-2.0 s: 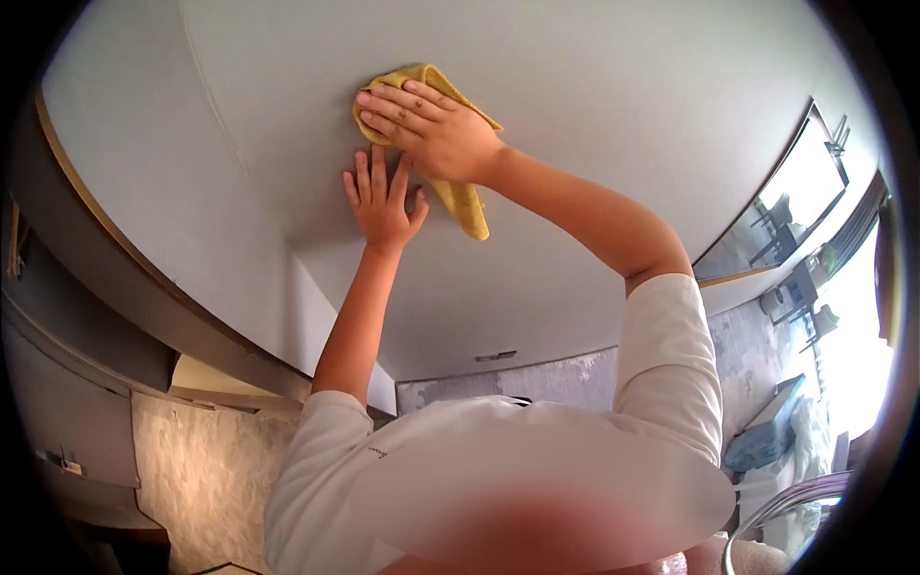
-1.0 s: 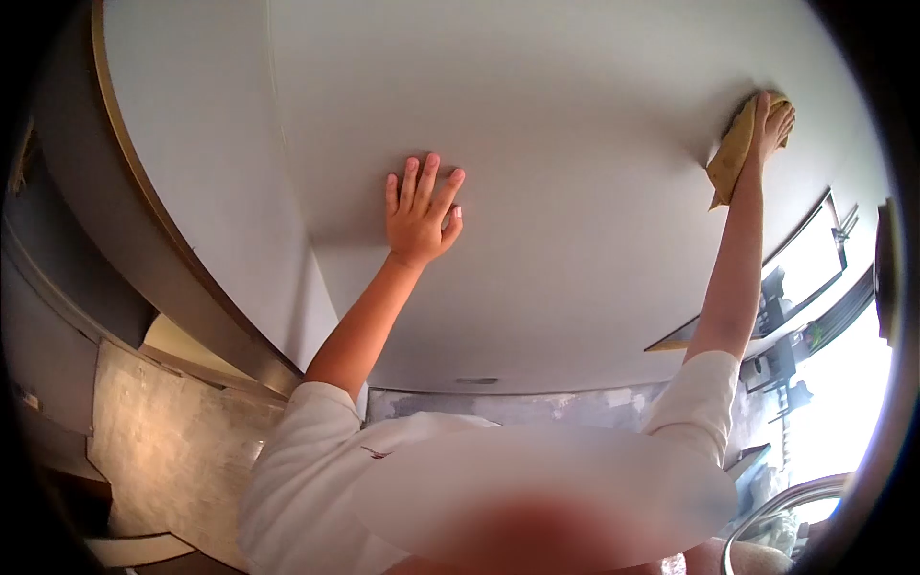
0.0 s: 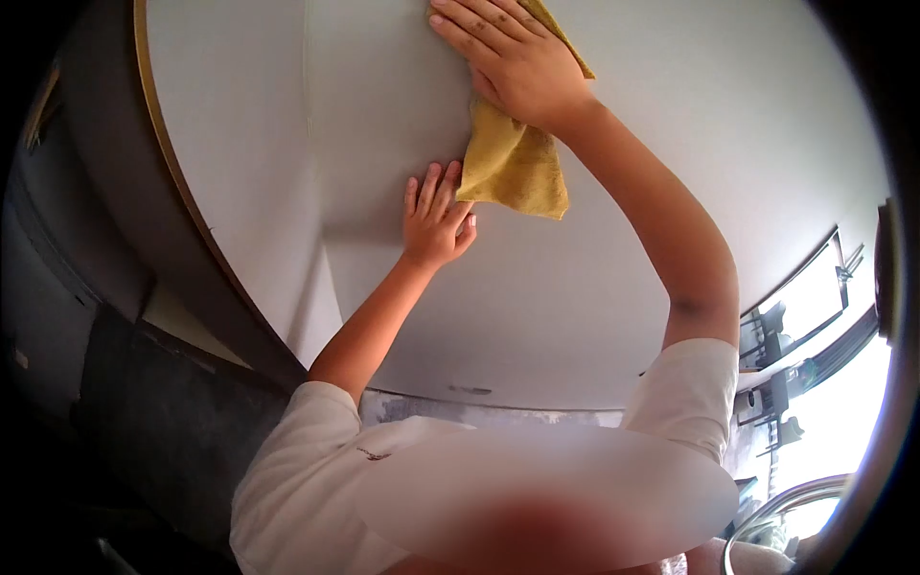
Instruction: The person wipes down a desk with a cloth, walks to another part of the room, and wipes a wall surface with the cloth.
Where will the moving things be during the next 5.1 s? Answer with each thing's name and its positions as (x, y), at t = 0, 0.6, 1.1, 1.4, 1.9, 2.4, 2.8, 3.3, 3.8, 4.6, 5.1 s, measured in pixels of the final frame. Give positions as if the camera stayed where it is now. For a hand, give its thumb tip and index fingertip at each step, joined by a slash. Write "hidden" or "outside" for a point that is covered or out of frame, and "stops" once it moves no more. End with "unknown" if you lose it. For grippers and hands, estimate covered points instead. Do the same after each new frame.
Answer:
yellow cleaning cloth: (510, 144) (740, 82) (781, 155) (747, 92) (561, 126) (572, 124) (706, 153) (682, 335) (658, 363) (651, 402) (637, 387)
right hand: (476, 52)/(441, 5) (784, 39)/(791, 22) (810, 125)/(818, 120) (781, 32)/(784, 20) (509, 29)/outside (568, 34)/outside (765, 97)/(769, 69) (714, 301)/(705, 273) (652, 369)/(639, 357) (652, 382)/(648, 373) (641, 377)/(631, 370)

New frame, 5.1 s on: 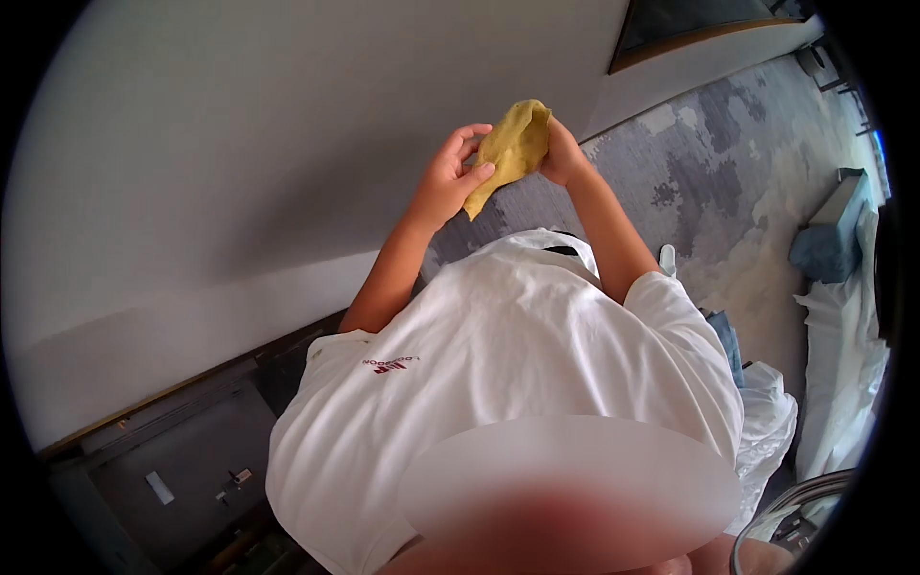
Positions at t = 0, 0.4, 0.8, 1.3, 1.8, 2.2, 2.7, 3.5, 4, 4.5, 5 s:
yellow cleaning cloth: (512, 148) (496, 161) (499, 191) (514, 210) (515, 193) (498, 170) (461, 149) (424, 167) (406, 177) (399, 169) (418, 167)
left hand: (490, 164)/(487, 128) (459, 156)/(452, 126) (476, 189)/(476, 174) (510, 187)/(519, 168) (492, 168)/(495, 161) (478, 141)/(476, 130) (437, 135)/(431, 125) (391, 152)/(382, 149) (360, 179)/(352, 170) (367, 171)/(356, 160) (371, 168)/(369, 160)
right hand: (536, 114)/(513, 115) (516, 139)/(492, 140) (517, 170)/(509, 179) (516, 195)/(520, 210) (533, 186)/(523, 194) (513, 173)/(517, 165) (505, 182)/(503, 166) (455, 137)/(441, 148) (472, 128)/(484, 138) (456, 145)/(442, 141) (454, 119)/(450, 120)

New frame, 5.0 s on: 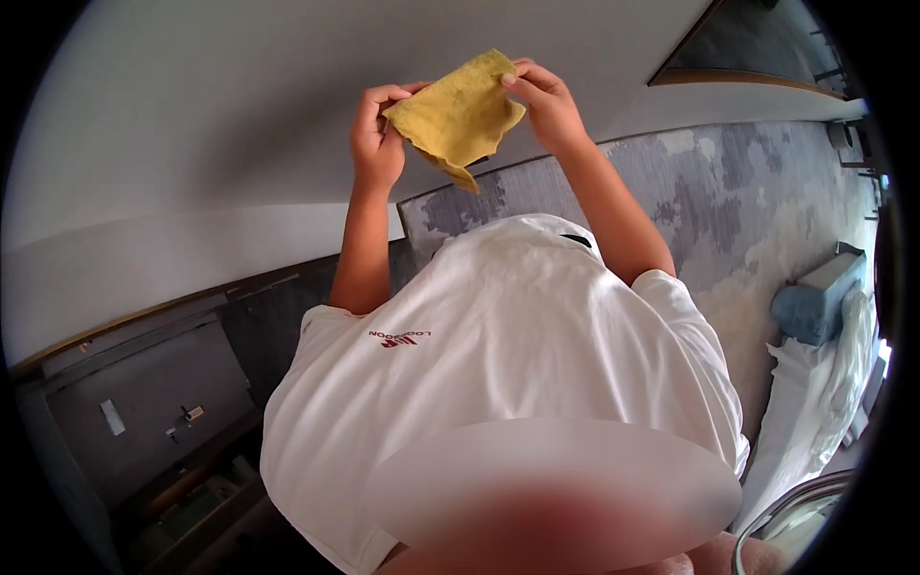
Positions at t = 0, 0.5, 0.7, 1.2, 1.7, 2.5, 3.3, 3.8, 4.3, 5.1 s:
yellow cleaning cloth: (457, 115) (475, 108) (480, 115) (451, 148) (454, 136) hidden hidden hidden hidden hidden
left hand: (409, 103)/(409, 93) (405, 101)/(411, 89) (403, 113)/(431, 106) (385, 126)/(430, 112) (382, 128)/(428, 110) (271, 146)/(284, 130) (215, 218)/(223, 210) (229, 236)/(233, 230) (229, 229)/(235, 224) (244, 223)/(252, 215)
right hand: (505, 77)/(499, 78) (514, 56)/(509, 50) (517, 59)/(506, 38) (508, 131)/(442, 125) (505, 147)/(453, 116) unknown

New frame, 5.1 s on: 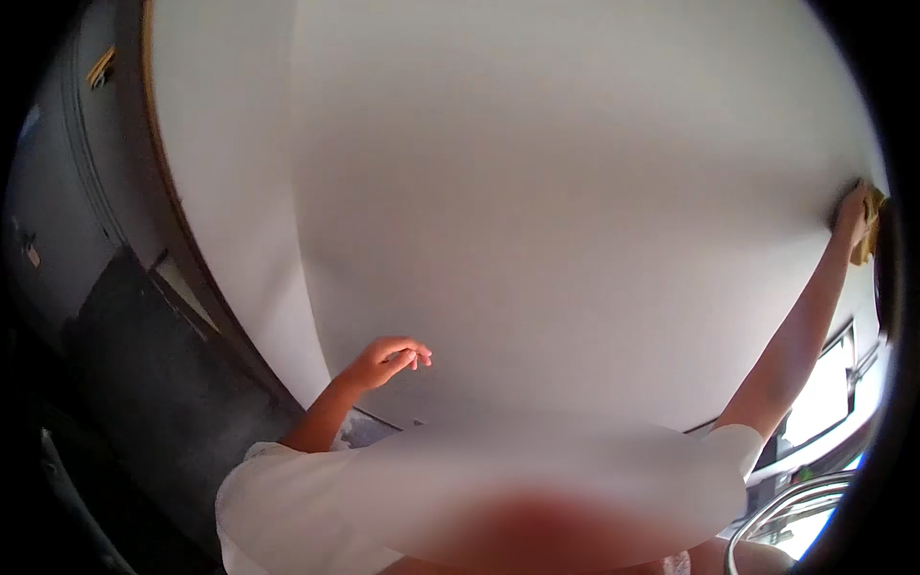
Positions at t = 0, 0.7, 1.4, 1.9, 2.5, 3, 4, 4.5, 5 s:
yellow cleaning cloth: (868, 227) outside (474, 87) outside (478, 210) (774, 65) (529, 248) (642, 193) (768, 130)

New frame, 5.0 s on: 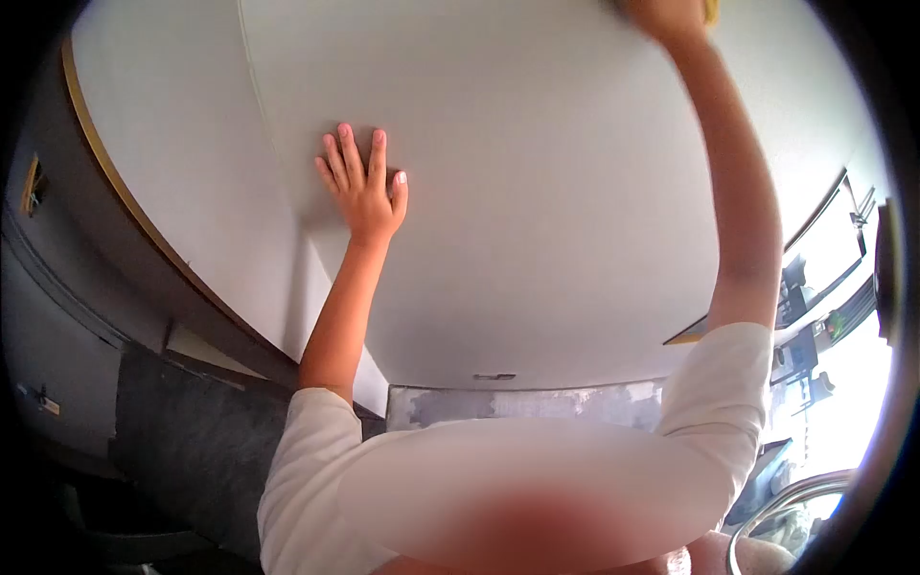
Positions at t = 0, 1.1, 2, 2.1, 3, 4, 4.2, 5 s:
yellow cleaning cloth: (710, 11) outside hidden hidden (555, 165) (822, 151) (736, 139) (834, 155)
left hand: (399, 167)/(379, 126) (391, 190)/(378, 152) unknown

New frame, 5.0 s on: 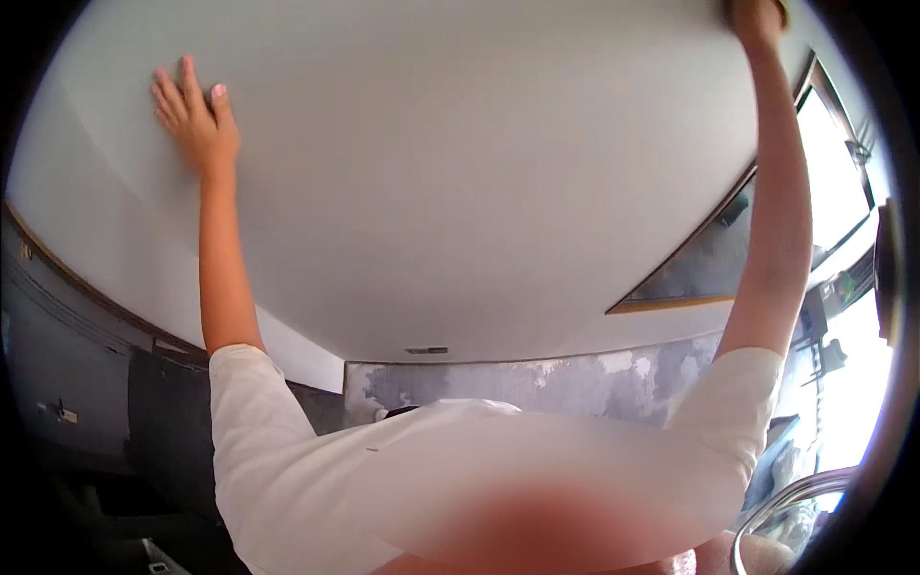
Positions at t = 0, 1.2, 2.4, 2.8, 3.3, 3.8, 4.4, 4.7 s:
yellow cleaning cloth: (781, 14) (488, 211) (596, 411) (673, 425) (725, 425) (776, 415) (811, 387) (817, 364)
left hand: (219, 82)/(187, 56) (218, 97)/(188, 69) (600, 381)/(604, 379) (675, 404)/(667, 413) (727, 412)/(724, 414) (780, 408)/(777, 410) (810, 379)/(810, 379) (819, 355)/(818, 354)

